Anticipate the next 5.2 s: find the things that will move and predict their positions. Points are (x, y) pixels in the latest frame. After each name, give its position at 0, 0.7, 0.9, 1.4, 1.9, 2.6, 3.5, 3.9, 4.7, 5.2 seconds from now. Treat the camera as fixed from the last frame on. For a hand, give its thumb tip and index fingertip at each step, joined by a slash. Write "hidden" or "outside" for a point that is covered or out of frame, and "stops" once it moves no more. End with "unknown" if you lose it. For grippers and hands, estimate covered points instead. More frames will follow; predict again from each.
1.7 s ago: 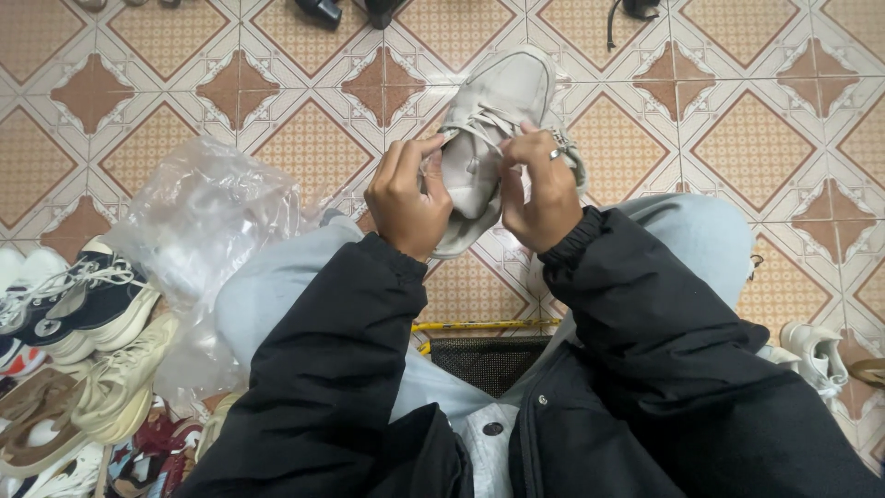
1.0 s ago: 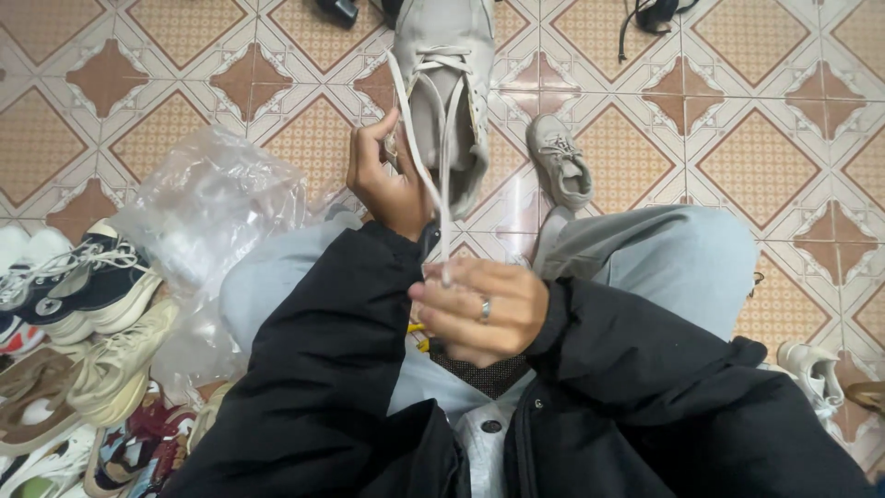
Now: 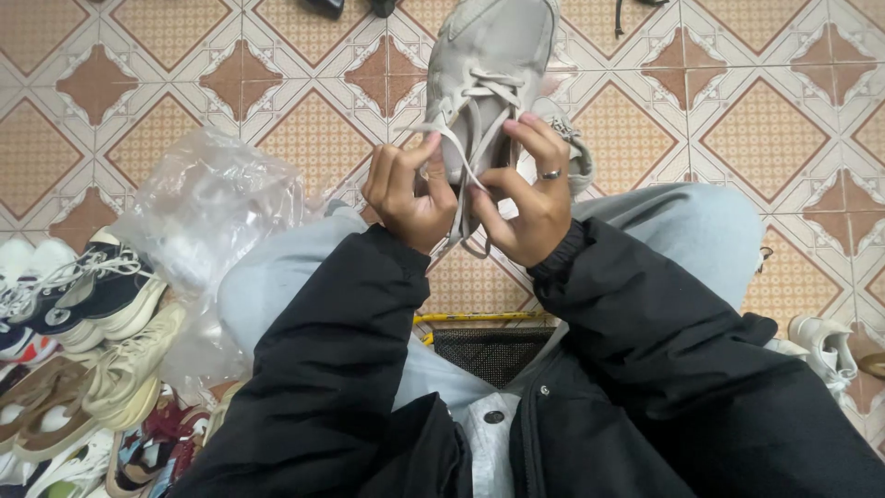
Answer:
light grey sneaker: (481, 104) (374, 77) (439, 96) (503, 123) (505, 129) (516, 127) (483, 126) (460, 108) (422, 80) (390, 80)
light grey shoelace: (473, 138) (384, 104) (440, 116) (510, 136) (516, 130) (527, 128) (518, 123) (545, 106) (593, 95) (433, 95)
left hand: (437, 135)/(442, 133) (334, 110)/(336, 105) (397, 128)/(402, 131) (477, 152)/(481, 150) (468, 156)/(489, 151) (463, 142)/(485, 140) (415, 124)/(427, 120) (377, 124)/(390, 101) (333, 114)/(340, 89) (338, 120)/(339, 96)
right hand: (469, 181)/(486, 180) (471, 233)/(472, 235) (503, 148)/(509, 132) (523, 134)/(539, 128) (541, 124)/(547, 129) (563, 127)/(567, 125) (601, 106)/(615, 91) (654, 82)/(650, 86) (757, 52)/(788, 72) (576, 217)/(577, 137)

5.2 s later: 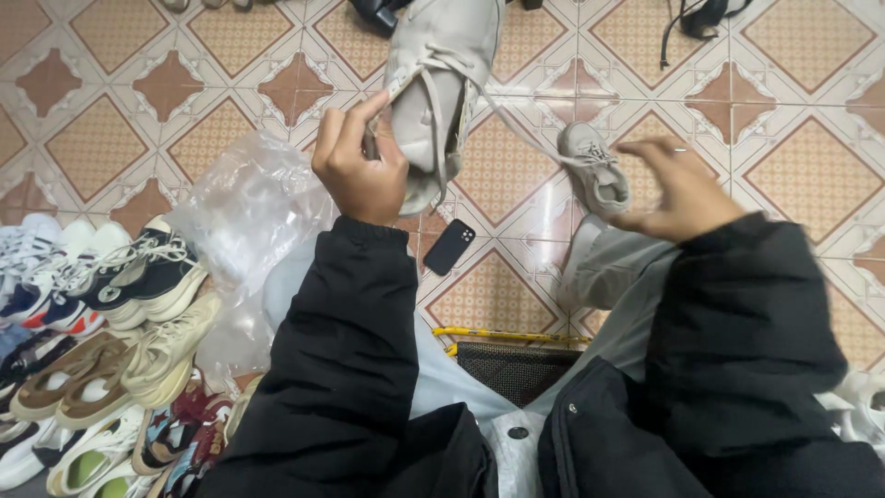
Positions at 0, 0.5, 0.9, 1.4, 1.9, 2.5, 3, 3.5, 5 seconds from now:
light grey sneaker: (436, 80) (533, 139) (543, 168) (557, 162) (556, 152) (553, 143) (548, 151) (553, 141) (524, 184)
light grey shoelace: (477, 97) (533, 142) (545, 174) (562, 156) (556, 152) (536, 156) (542, 154) (543, 150) (540, 169)
left hand: (381, 117)/(385, 93) (493, 150)/(502, 144) (519, 172)/(532, 167) (527, 179)/(535, 180) (545, 191)/(544, 166) (519, 148)/(523, 147) (529, 152)/(534, 144) (517, 158)/(524, 148) (533, 200)/(522, 163)
right hand: (611, 227)/(616, 147) (540, 155)/(543, 146) (562, 154)/(567, 149) (579, 144)/(579, 145) (573, 147)/(575, 144) (544, 162)/(548, 161) (554, 151)/(560, 151) (557, 159)/(567, 156) (550, 167)/(540, 162)

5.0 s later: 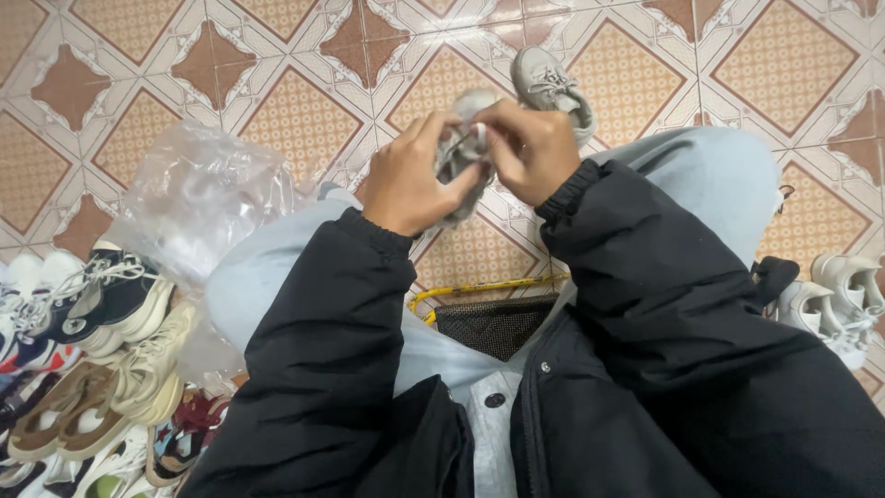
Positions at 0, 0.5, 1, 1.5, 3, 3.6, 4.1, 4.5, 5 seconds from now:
light grey sneaker: (465, 152) (482, 180) (489, 165) (492, 172) (463, 190) (456, 197) (449, 151) (435, 98) (459, 106)
light grey shoelace: (477, 133) (483, 138) (507, 117) (503, 122) (524, 146) (570, 82) (487, 155) (472, 80) (491, 102)
left hand: (478, 167)/(459, 128) (462, 194)/(477, 173) (445, 211)/(445, 179) (465, 192)/(455, 166) (435, 174)/(465, 154) (418, 181)/(428, 181) (411, 158)/(425, 151) (404, 129)/(404, 124) (433, 145)/(431, 153)
right hand: (488, 129)/(476, 125) (474, 130)/(472, 128) (502, 108)/(501, 101) (513, 118)/(505, 117) (540, 88)/(536, 97) outside/(687, 7) (502, 174)/(487, 164) (468, 168)/(465, 160) (495, 118)/(509, 113)

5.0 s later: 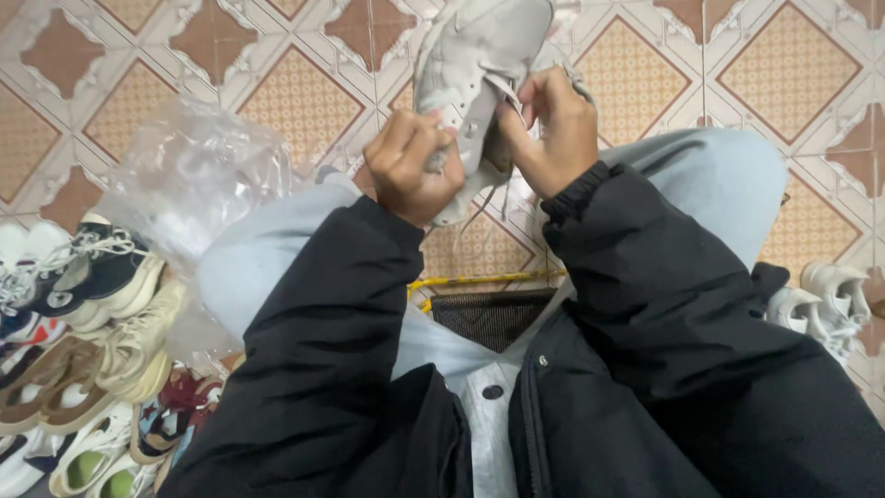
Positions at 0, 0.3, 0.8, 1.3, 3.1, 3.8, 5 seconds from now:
light grey sneaker: (473, 97) (459, 99) (473, 104) (492, 93) (438, 139) (407, 90) (452, 82)
light grey shoelace: (506, 94) (481, 102) (491, 117) (495, 124) hidden hidden (528, 83)
left hand: (444, 136)/(442, 144) (432, 130)/(435, 129) (447, 132)/(447, 154) (451, 134)/(450, 147) (392, 148)/(405, 152) (374, 92)/(396, 81) (392, 94)/(414, 73)
right hand: (509, 111)/(524, 107) (471, 153)/(490, 151) (508, 104)/(518, 68) (527, 94)/(528, 98) unknown

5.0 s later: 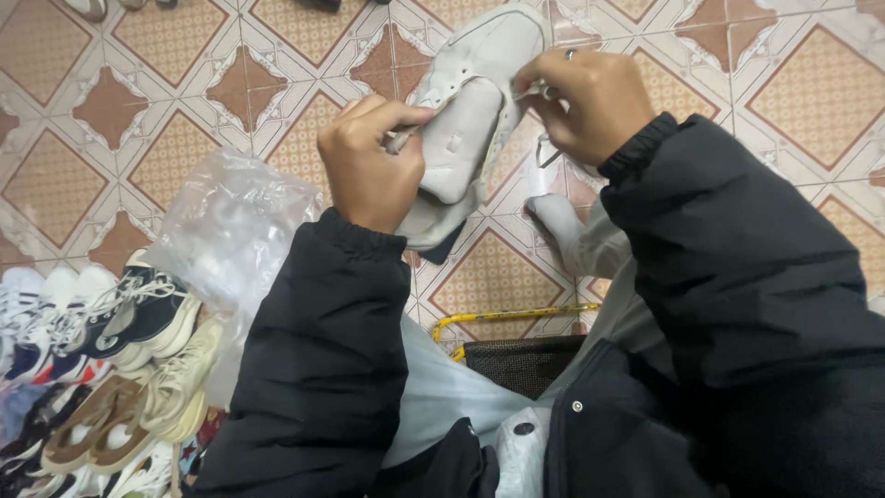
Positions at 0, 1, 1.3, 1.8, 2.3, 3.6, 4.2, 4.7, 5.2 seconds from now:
light grey sneaker: (463, 122) (437, 154) (446, 168) (461, 217) (472, 212) (485, 185) (471, 177) (462, 175) (451, 165)
light grey shoelace: (536, 118) hidden hidden (557, 61) (549, 114) (456, 191) (450, 169) (448, 171) (440, 158)
left hand: (408, 135)/(427, 116) (409, 152)/(418, 127) (413, 163)/(426, 130) (435, 191)/(449, 172) (448, 198)/(454, 186) (466, 174)/(463, 143) (442, 154)/(442, 136) (435, 150)/(442, 126) (417, 144)/(425, 120)
right hand: (535, 95)/(524, 83) (461, 204)/(466, 156) (462, 164)/(482, 141) (527, 49)/(533, 56) (573, 26)/(590, 52) (438, 193)/(458, 222) (467, 143)/(456, 149) (450, 165)/(455, 147) (446, 195)/(456, 173)

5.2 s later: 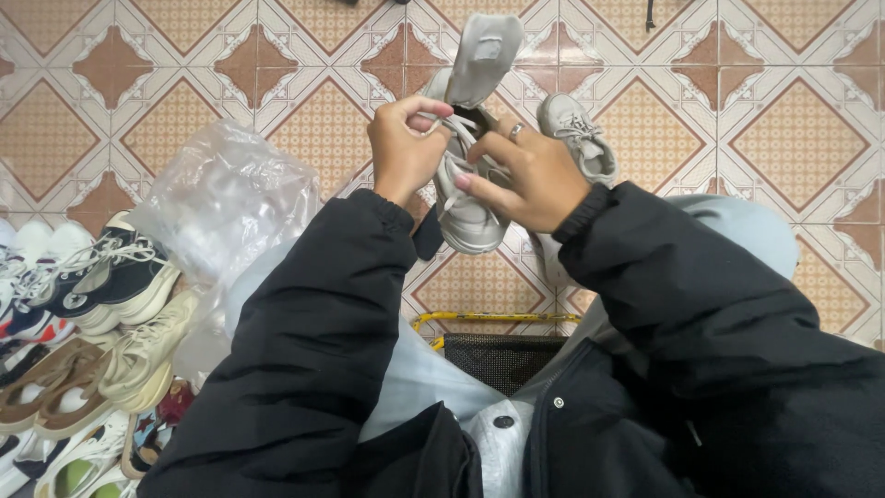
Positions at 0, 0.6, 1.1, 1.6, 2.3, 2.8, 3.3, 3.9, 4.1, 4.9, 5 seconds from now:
light grey shoelace: (460, 149) (457, 150) (494, 147) (515, 139) (474, 165) (454, 132) (463, 148) (458, 142) (458, 149) stops
left hand: (437, 134)/(449, 113) (431, 129)/(438, 108) (467, 125)/(474, 108) (478, 124)/(480, 107) (463, 134)/(468, 117) (450, 137)/(458, 116) stops
right hand: (464, 184)/(476, 164) (486, 183)/(507, 151) (516, 182)/(545, 170) (537, 160)/(550, 178) (496, 189)/(500, 178) (463, 220)/(452, 197) (469, 221)/(473, 208) (465, 215)/(466, 209) (475, 201)/(471, 196) (474, 201)/(464, 189) (468, 197)/(462, 188)

